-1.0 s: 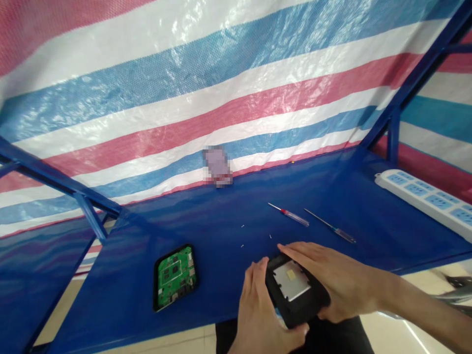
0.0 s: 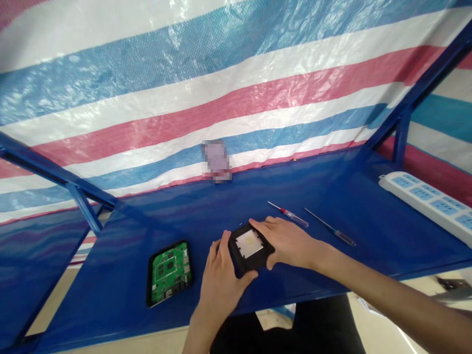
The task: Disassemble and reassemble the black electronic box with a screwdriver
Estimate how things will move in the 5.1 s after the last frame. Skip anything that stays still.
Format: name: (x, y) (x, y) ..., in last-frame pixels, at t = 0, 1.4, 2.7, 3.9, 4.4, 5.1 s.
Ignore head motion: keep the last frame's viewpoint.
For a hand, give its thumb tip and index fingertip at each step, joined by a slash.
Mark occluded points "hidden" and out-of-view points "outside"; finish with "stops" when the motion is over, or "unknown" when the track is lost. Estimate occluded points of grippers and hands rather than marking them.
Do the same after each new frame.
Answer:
black box cover with metal plate: (250, 247) (262, 267) stops
screwdriver with red and clear handle: (288, 213) (300, 231) (280, 242) (276, 247) (271, 247) (267, 253)
left hand: (251, 265)/(228, 233) (256, 296)/(243, 243) (257, 300)/(247, 246) (261, 303)/(247, 248) (257, 301)/(249, 247) (256, 299)/(247, 248)
right hand: (266, 266)/(248, 221) (312, 213)/(308, 215) (283, 240)/(288, 228) (275, 246)/(282, 235) (268, 242)/(271, 239) (271, 245)/(262, 241)

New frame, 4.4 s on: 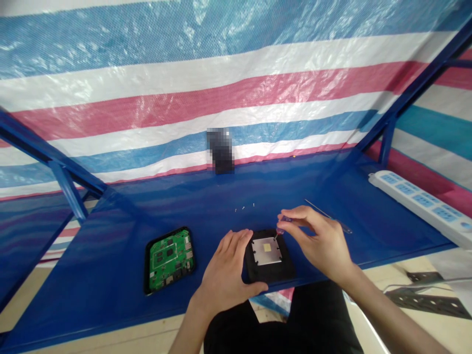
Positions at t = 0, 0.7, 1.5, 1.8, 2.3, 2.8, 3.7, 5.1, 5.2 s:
right hand: (280, 222)/(283, 219) (284, 224)/(276, 220) (282, 227)/(277, 225) (283, 224)/(279, 222) (278, 225)/(281, 224) (285, 223)/(273, 210) (280, 225)/(275, 217) (286, 224)/(277, 216) (282, 225)/(279, 218)

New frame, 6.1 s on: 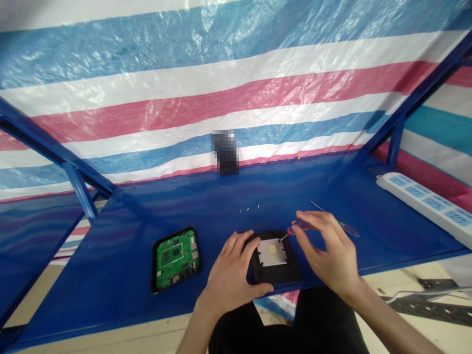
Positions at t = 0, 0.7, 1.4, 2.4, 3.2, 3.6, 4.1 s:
screwdriver with red and clear handle: (295, 229) (314, 231) (307, 250) (295, 251) stops
right hand: (297, 225)/(294, 215) (323, 230)/(327, 222) (313, 249)/(316, 238) (296, 249)/(292, 248) (299, 247)/(284, 236) (300, 247)/(284, 236) (297, 251)/(290, 244)

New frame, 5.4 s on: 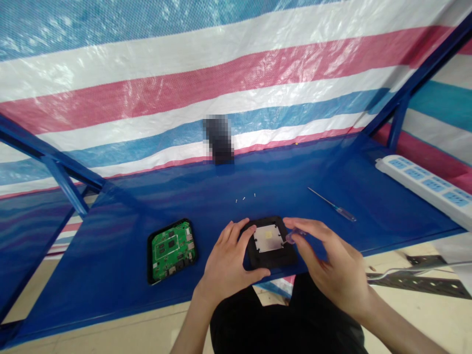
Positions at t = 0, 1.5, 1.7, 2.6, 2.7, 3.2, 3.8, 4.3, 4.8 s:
screwdriver with red and clear handle: (292, 236) (293, 236) (296, 235) (306, 234) (302, 235) (299, 235) (297, 236) (296, 236) (303, 231)
right hand: (297, 235)/(289, 225) (300, 236)/(293, 231) (297, 236)/(293, 224) (311, 235)/(317, 218) (307, 237)/(310, 220) (304, 237)/(304, 222) (301, 237)/(300, 224) (298, 235)/(296, 230) (308, 225)/(306, 217)

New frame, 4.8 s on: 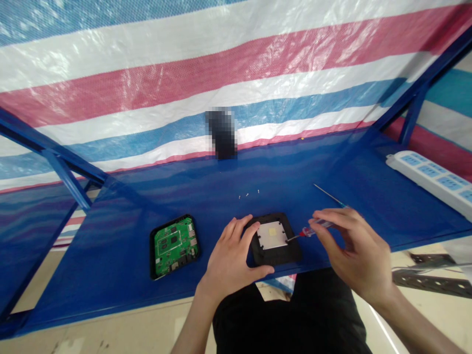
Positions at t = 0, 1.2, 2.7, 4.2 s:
screwdriver with red and clear handle: (310, 229) (273, 226) (256, 227) (261, 230)
right hand: (315, 223)/(314, 215) (272, 225)/(272, 211) (259, 231)/(248, 219) (260, 233)/(247, 223)

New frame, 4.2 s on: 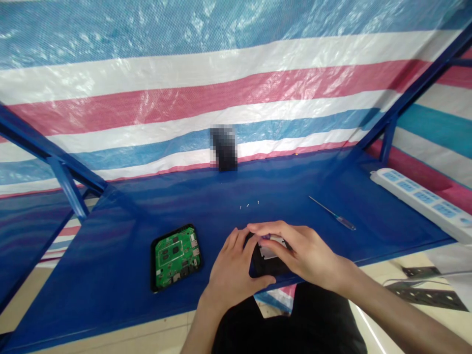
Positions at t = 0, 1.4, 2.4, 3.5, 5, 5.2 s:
screwdriver with red and clear handle: (266, 237) (260, 243) (257, 236) (260, 245) (263, 239) (275, 232)
right hand: (265, 241)/(253, 231) (258, 247)/(246, 241) (263, 241)/(253, 239) (263, 247)/(254, 242) (266, 237)/(252, 229) (281, 228)/(267, 219)

